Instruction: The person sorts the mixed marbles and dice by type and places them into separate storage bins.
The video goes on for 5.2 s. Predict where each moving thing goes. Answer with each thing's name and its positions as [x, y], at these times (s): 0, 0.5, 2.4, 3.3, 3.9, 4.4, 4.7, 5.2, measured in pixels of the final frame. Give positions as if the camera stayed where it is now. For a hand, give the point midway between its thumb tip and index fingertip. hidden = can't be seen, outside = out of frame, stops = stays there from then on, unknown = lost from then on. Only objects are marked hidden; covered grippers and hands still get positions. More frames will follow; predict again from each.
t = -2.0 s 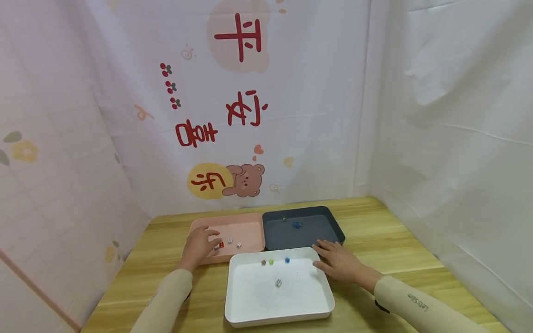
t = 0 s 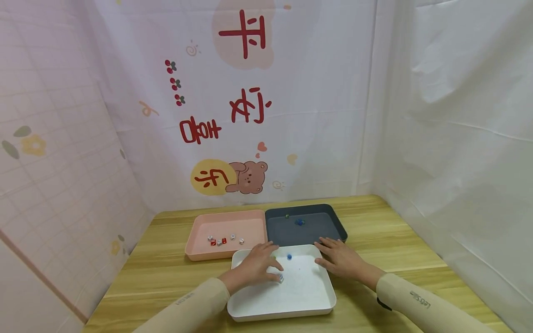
pale translucent die: [281, 278] [281, 278] [239, 235] [227, 237] stops
left hand: [282, 279] [281, 283] [239, 239] [228, 241] [225, 236] [226, 235] [226, 233] [229, 241]

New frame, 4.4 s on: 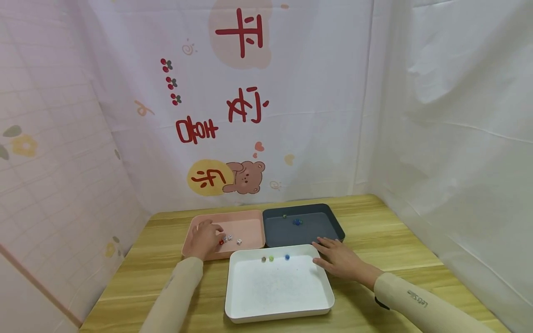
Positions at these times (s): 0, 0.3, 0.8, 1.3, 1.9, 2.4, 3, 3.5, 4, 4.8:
blue marble: [287, 257] [287, 257] [287, 257] [287, 257] [287, 257] [287, 257] [287, 261] [290, 249] [305, 226] [307, 226]
left hand: [223, 236] [223, 234] [227, 242] [231, 256] [232, 261] stops
right hand: [315, 254] [314, 254] [315, 254] [310, 251] [298, 259] [291, 263] [288, 266] [291, 253] [307, 230] [309, 228]

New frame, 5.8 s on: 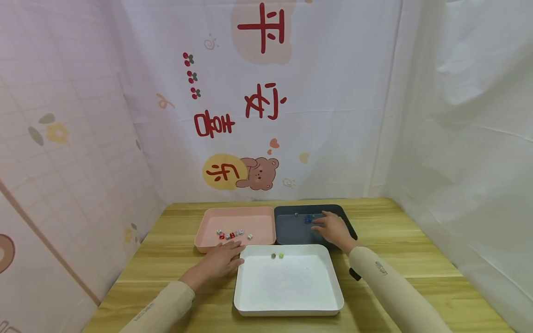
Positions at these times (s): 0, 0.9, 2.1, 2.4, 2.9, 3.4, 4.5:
light green marble: [281, 255] [281, 255] [280, 259] [280, 262] [282, 267] [288, 255] [319, 225]
right hand: [314, 228] [290, 246] [284, 263] [281, 265] [283, 271] [288, 258] [320, 227]

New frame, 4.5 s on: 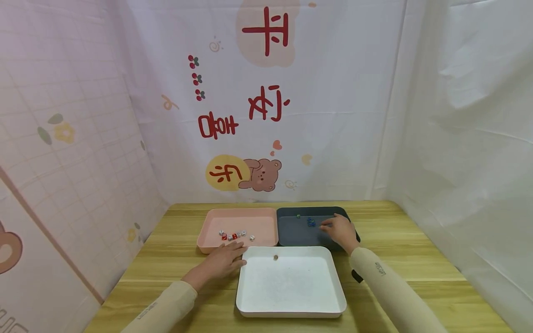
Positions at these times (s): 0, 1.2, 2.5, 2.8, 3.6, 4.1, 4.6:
light green marble: [321, 227] [312, 219] stops
brown marble: [276, 257] [276, 257] [276, 257] [277, 258] [285, 259] [287, 252] [296, 237]
right hand: [322, 228] [316, 229] [280, 262] [281, 263] [286, 263] [288, 256] [298, 241]

